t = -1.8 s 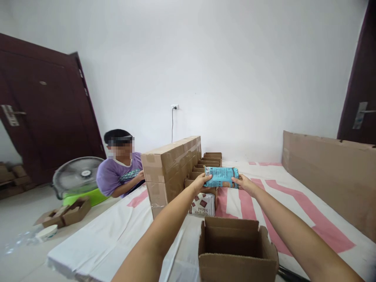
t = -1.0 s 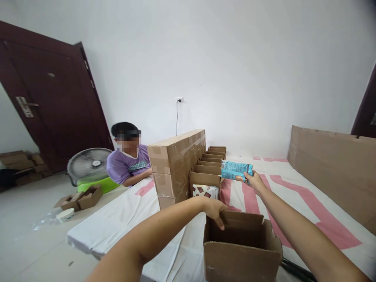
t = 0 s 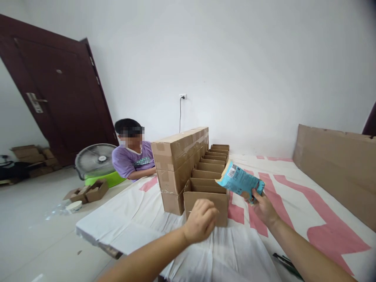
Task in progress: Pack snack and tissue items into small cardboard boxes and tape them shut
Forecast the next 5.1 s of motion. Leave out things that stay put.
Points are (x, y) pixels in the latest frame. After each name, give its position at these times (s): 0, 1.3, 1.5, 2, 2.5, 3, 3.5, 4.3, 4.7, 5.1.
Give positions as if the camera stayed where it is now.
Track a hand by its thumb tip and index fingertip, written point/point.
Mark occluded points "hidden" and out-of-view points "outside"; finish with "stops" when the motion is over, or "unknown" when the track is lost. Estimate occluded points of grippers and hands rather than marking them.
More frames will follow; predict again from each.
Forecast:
blue snack packet: (241, 183) (201, 222) (201, 223) (203, 220) (204, 220) (207, 214) (210, 203) stops
small open cardboard box: (206, 201) (206, 201) (206, 201) (204, 193) (204, 192) (206, 188) (208, 181) stops
small cardboard box with taped flaps: hidden hidden hidden hidden hidden (161, 207) (161, 207) (161, 207) (162, 216) (175, 221)
left hand: (211, 215)/(217, 213) (194, 222)/(185, 213) (194, 222)/(186, 212) (196, 219)/(187, 206) (207, 229)/(200, 206) (211, 223)/(202, 200) (213, 210)/(205, 191) (207, 222)/(209, 210) (146, 199)/(145, 197) (161, 206)/(159, 203)
right hand: (252, 187)/(248, 184) (216, 234)/(219, 218) (216, 236)/(219, 220) (217, 235)/(219, 218) (219, 236)/(220, 218) (220, 235)/(222, 216) (221, 235)/(223, 216) (221, 234)/(221, 218) (221, 235)/(220, 218) (219, 231)/(220, 220)

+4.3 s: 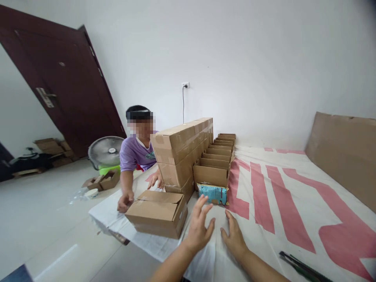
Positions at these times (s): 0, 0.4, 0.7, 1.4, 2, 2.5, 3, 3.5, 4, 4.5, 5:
small cardboard box with taped flaps: (157, 213) (161, 212) (175, 219) (216, 237) (224, 241) (226, 248) (227, 261) (230, 261) (230, 256) (232, 250) (231, 250)
green utility knife: (305, 268) (305, 268) (305, 268) (301, 265) (298, 263) (242, 210) (225, 209) (224, 207) (237, 206) (281, 218) (293, 269)
left hand: (209, 218)/(212, 206) (148, 192)/(147, 190) (163, 200)/(161, 196) (196, 217)/(202, 205) (212, 226)/(216, 210) stops
right hand: (224, 228)/(225, 212) (224, 229)/(224, 212) (223, 225)/(224, 214) (260, 229)/(257, 228) (313, 279)/(295, 260) (257, 210)/(244, 205) (218, 212)/(215, 210) (218, 211)/(216, 213) (234, 219)/(236, 222) (280, 217)/(274, 228) (306, 258)/(294, 262)

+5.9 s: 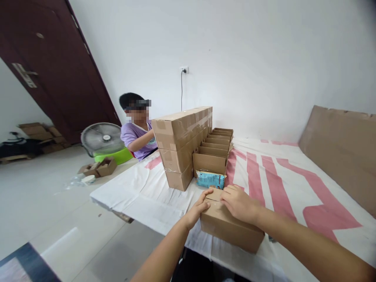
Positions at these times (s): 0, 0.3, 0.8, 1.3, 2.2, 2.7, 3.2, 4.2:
small cardboard box with taped flaps: (231, 221) (231, 217) (232, 214) (233, 217) (236, 224) (241, 226) (236, 231) (239, 228)
left hand: (210, 205)/(213, 191) (209, 204)/(212, 191) (212, 201)/(211, 188) (207, 216)/(209, 212) (214, 245)/(217, 233) (216, 242)/(215, 230) (213, 247)/(208, 241) (215, 243)/(210, 232)
right hand: (223, 200)/(221, 204) (262, 214)/(269, 222) outside (307, 255)/(296, 258) (260, 248)/(243, 230) (265, 236)/(277, 245) (268, 260)/(262, 246) (261, 241)/(260, 244)

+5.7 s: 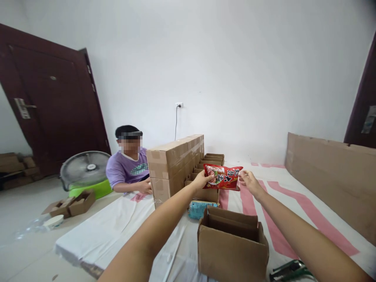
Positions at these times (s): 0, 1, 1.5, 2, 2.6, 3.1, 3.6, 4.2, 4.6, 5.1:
small cardboard box with taped flaps: (232, 245) (232, 245) (232, 245) (218, 232) (199, 217) (195, 212) (196, 211) (195, 210) (197, 210) (197, 208)
red snack packet: (223, 177) (229, 183) (297, 274) (237, 274) (208, 256) (195, 246) (198, 247) (199, 247) (200, 247) (202, 245)
left hand: (214, 172)/(215, 172) (215, 181)/(214, 177) (191, 243)/(197, 211) (202, 263)/(199, 231) (186, 238)/(180, 226) (179, 238)/(170, 223) (184, 238)/(169, 223) (185, 236)/(177, 220) (188, 233)/(180, 217) (192, 234)/(186, 220)
right hand: (239, 171)/(241, 173) (233, 186)/(234, 179) (293, 277)/(282, 260) outside/(243, 268) (215, 263)/(219, 249) (209, 259)/(212, 247) (219, 230)/(218, 222) (216, 239)/(216, 226) (216, 238)/(216, 225) (219, 236)/(217, 224)

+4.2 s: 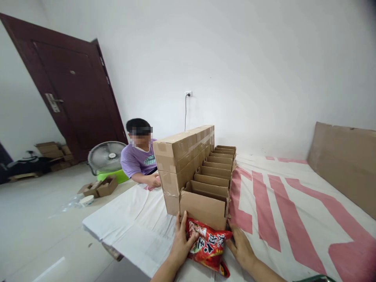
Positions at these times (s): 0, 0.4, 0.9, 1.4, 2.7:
red snack packet: (208, 245) (209, 246) (211, 245) (214, 246) (204, 225)
left hand: (194, 230)/(186, 213) (197, 227)/(189, 210) (201, 229)/(195, 214) (206, 228)/(197, 212) (205, 238)/(202, 212)

